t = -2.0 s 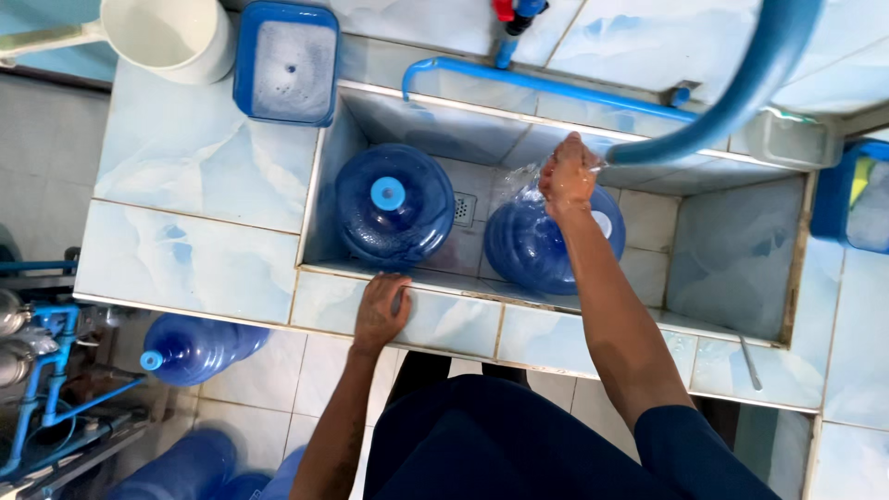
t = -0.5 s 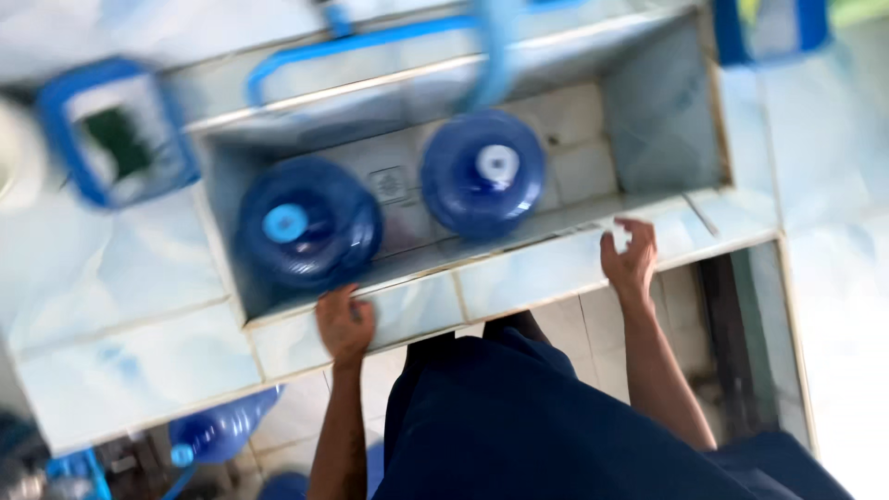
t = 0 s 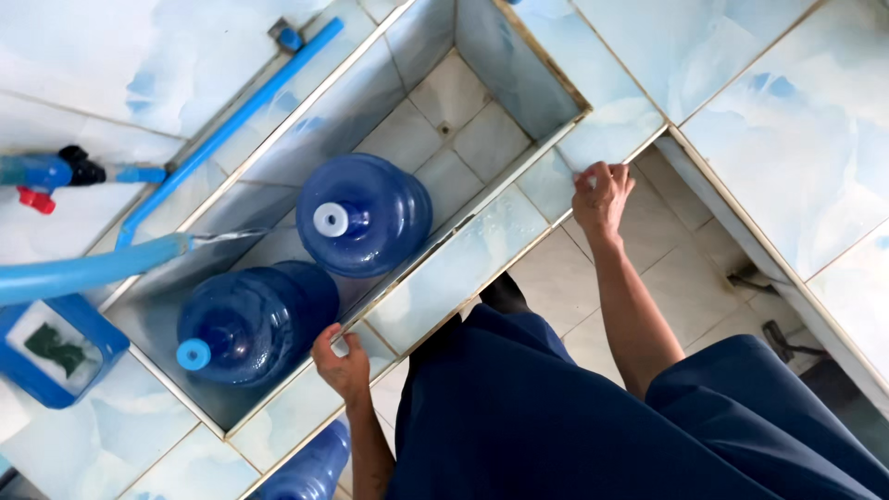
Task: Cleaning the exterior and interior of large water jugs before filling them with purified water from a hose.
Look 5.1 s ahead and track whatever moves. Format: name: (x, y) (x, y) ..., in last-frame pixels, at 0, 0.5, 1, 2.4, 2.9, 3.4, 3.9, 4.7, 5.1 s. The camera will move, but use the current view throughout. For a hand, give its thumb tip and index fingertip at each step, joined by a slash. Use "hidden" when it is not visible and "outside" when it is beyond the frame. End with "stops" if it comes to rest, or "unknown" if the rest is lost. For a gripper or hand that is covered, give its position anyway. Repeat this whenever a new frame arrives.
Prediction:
white jug cap: (331, 219) (331, 219) (323, 219) (274, 237) (265, 233) (255, 229) (245, 225) (304, 191) (301, 196)
small metal knife: (574, 169) (498, 174) hidden (349, 267) (439, 253) (408, 251) (245, 209) (317, 197) (315, 199)
left hand: (344, 335)/(338, 325) (363, 276)/(352, 271) (311, 205)/(313, 202) (279, 229)/(262, 215) (259, 194)/(223, 181) (253, 200)/(248, 194) (243, 217)/(239, 201) (283, 181)/(290, 168) (276, 193)/(283, 172)
right hand: (579, 175)/(587, 175) (507, 185)/(503, 180) (315, 215)/(349, 214) (340, 273)/(360, 263) (437, 265)/(451, 257) (409, 266)/(420, 257) (255, 217)/(257, 213) (314, 196)/(310, 187) (311, 188)/(327, 201)

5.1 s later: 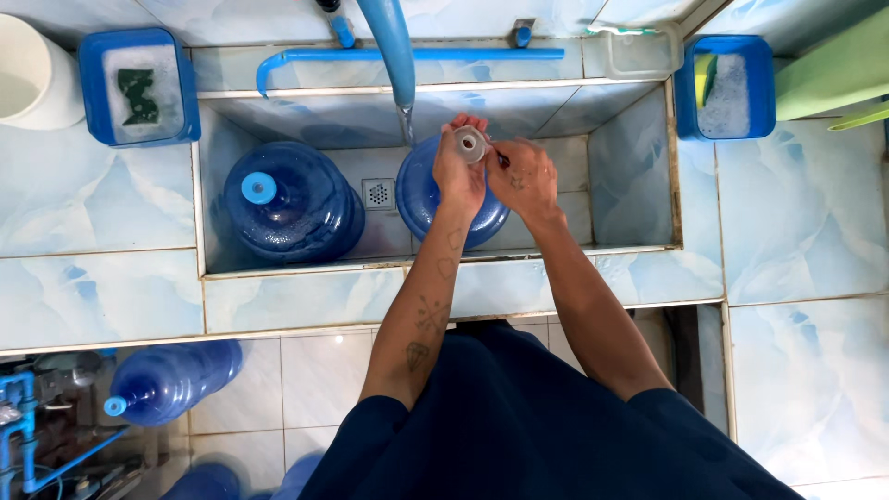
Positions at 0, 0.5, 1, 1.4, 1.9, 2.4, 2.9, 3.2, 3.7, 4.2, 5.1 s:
white jug cap: (469, 143) (466, 166) (470, 182) (467, 185) (473, 187) (467, 194) (466, 190) (465, 186) (473, 190) (472, 189) (429, 129)
small metal knife: (497, 153) hidden hidden hidden hidden hidden (486, 183) (483, 181) (503, 169) (507, 176) (502, 218)
left hand: (445, 126)/(464, 116) (446, 157)/(457, 148) (468, 170)/(462, 158) (467, 179)/(463, 162) (470, 173)/(472, 163) (465, 177)/(467, 172) (455, 169)/(461, 153) (462, 177)/(464, 162) (478, 176)/(480, 168) (482, 176)/(484, 172) (423, 124)/(433, 120)
right hand: (496, 143)/(494, 162) (481, 169)/(484, 178) (485, 173)/(498, 189) (482, 185)/(486, 196) (485, 190)/(490, 194) (487, 192)/(488, 198) (468, 189)/(475, 174) (476, 182)/(478, 178) (493, 176)/(493, 179) (491, 186)/(492, 188) (483, 225)/(488, 239)

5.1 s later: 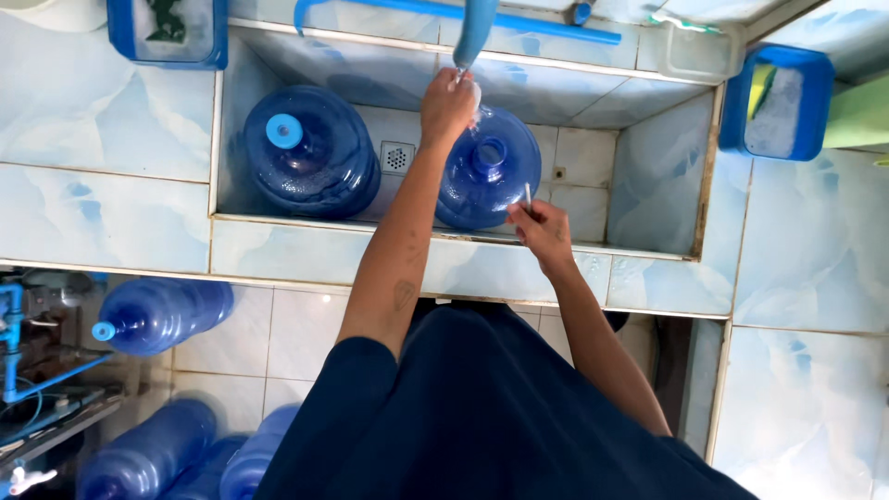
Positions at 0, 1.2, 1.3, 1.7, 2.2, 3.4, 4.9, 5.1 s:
white jug cap: (469, 94) (601, 249) (630, 296) outside outside hidden hidden hidden
blue jug cap: (283, 131) (283, 131) (283, 131) (283, 131) (283, 131) (283, 131) (307, 127) (313, 130)
small metal knife: (528, 200) (620, 265) (642, 311) outside outside (453, 246) hidden hidden
left hand: (464, 88)/(474, 86) (605, 235)/(599, 226) (613, 269)/(606, 258) (542, 346)/(539, 334) (541, 353)/(538, 345) (304, 204)/(301, 198) (286, 99)/(314, 111) (287, 99)/(316, 108)
right hand: (508, 205)/(510, 220) (610, 258)/(613, 258) (634, 305)/(636, 304) outside outside (452, 253)/(447, 249) (309, 134)/(332, 139) (316, 137)/(341, 144)

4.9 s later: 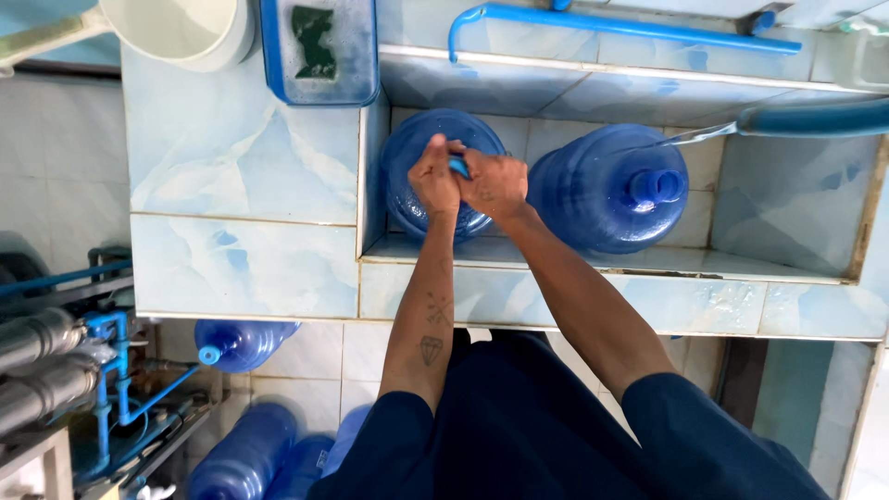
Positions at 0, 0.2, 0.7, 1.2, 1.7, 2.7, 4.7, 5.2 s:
blue jug cap: (457, 165) (471, 172) (548, 156) (715, 107) (655, 112) (667, 122) outside outside
small metal knife: hidden hidden (649, 127) (677, 115) (705, 102) (700, 116) outside outside
left hand: (438, 137)/(461, 146) (453, 143)/(473, 148) (582, 150)/(554, 151) (692, 107)/(704, 74) (639, 121)/(652, 78) (641, 120)/(655, 92) unknown
right hand: (452, 169)/(477, 175) (463, 173)/(490, 181) (619, 129)/(624, 155) (757, 81)/(734, 121) (669, 106)/(653, 115) (670, 123)/(664, 115) outside outside

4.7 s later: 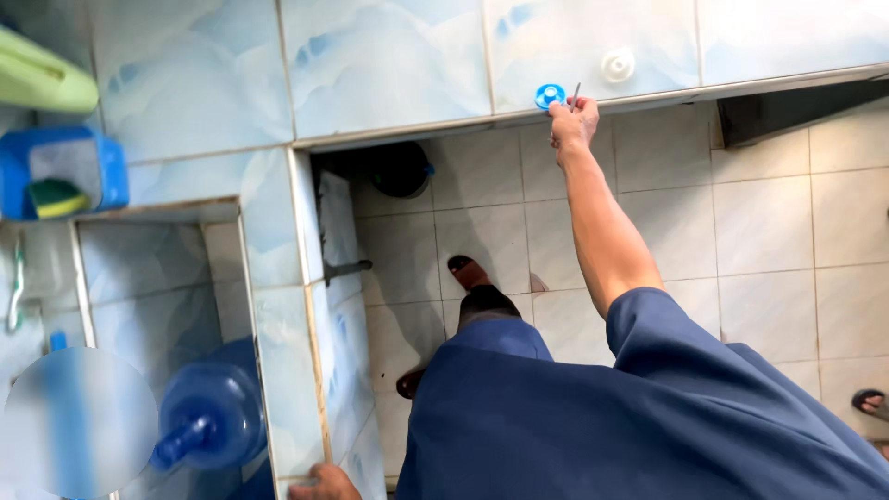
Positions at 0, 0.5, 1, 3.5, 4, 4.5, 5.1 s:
blue jug cap: (550, 97) (585, 62) stops
small metal knife: (574, 97) (611, 69) (489, 186) (294, 269) stops
yellow and green sponge: (57, 199) (57, 199) (57, 199) (85, 173) (14, 340) (160, 446) (159, 446)
right hand: (552, 104)/(564, 102) (587, 75)/(594, 77) (490, 194)/(487, 192) (84, 172)/(98, 166) (11, 329)/(9, 342) (176, 420)/(167, 439) (169, 420)/(152, 444)

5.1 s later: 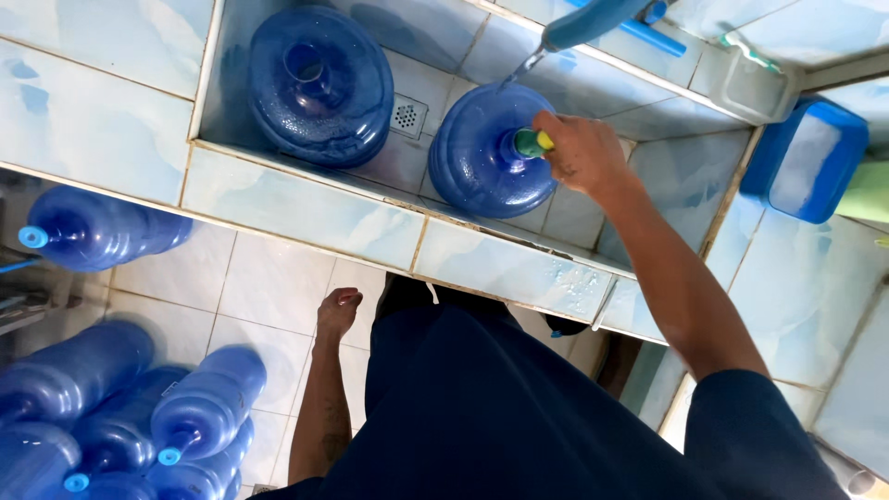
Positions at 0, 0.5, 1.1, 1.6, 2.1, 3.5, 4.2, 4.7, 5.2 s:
large blue water jug: (492, 150) (492, 150) (492, 150) (492, 150) (492, 150) (567, 255) (546, 265) (548, 281) (537, 279)
yellow and green sponge: (532, 142) (532, 144) (522, 142) (522, 142) (522, 142) (542, 243) (523, 245) (528, 255) hidden
blue pipe with a bent tip: (642, 31) (642, 31) (642, 31) outside (601, 237) (557, 411) outside outside (498, 484)
left hand: (360, 295)/(355, 290) (344, 295)/(339, 291) (335, 287)/(335, 286) (372, 258)/(365, 275) (490, 137)/(507, 177) (579, 382)/(569, 357) (554, 395)/(542, 378) (532, 403)/(524, 388) (521, 402)/(515, 387)
right hand: (549, 159)/(537, 134) (535, 160)/(535, 142) (557, 49)/(561, 27) (559, 72)/(571, 66) (589, 315)/(585, 318) (543, 457)/(563, 440) (494, 491)/(493, 466) (493, 480)/(480, 452) (486, 463)/(478, 427)

